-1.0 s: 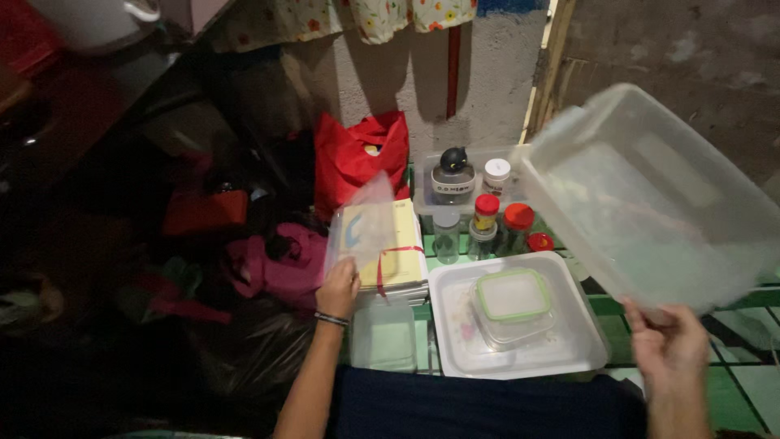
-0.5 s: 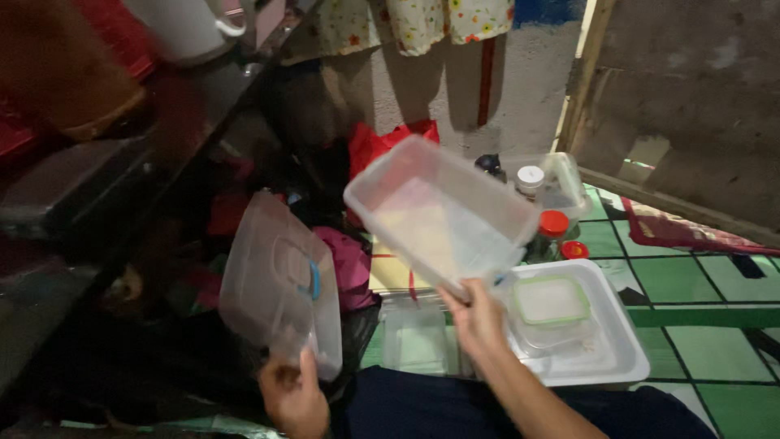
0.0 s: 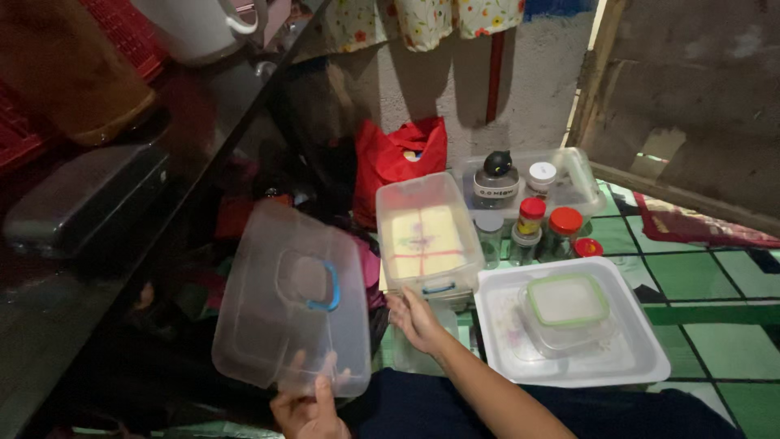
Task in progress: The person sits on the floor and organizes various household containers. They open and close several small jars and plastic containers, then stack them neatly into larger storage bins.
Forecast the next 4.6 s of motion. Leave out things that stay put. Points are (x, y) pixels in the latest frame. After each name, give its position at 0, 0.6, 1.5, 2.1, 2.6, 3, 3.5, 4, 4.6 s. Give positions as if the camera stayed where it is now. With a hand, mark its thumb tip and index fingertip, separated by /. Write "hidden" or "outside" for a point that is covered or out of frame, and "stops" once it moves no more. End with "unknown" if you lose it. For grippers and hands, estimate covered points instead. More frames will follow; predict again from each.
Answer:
clear lid with blue handle: (295, 299) (416, 232) (422, 226) stops
small square translucent container: (424, 345) (424, 345) (424, 345) (427, 338) (429, 338) (452, 358) (488, 344) (494, 339) (488, 349)
left hand: (324, 377)/(304, 378) (408, 290)/(411, 288) (397, 284)/(381, 290) (401, 345)/(393, 338) (397, 335)/(393, 334) (422, 397)/(404, 363) (455, 389)/(434, 327) (463, 383)/(441, 326) (433, 315)/(442, 300)
right hand: (406, 288)/(389, 292) (464, 272)/(471, 254) (466, 260)/(475, 246) (448, 360)/(455, 332) (447, 356)/(459, 321) (495, 390)/(494, 371) (546, 373)/(544, 336) (552, 354)/(533, 337) (543, 367)/(531, 339)

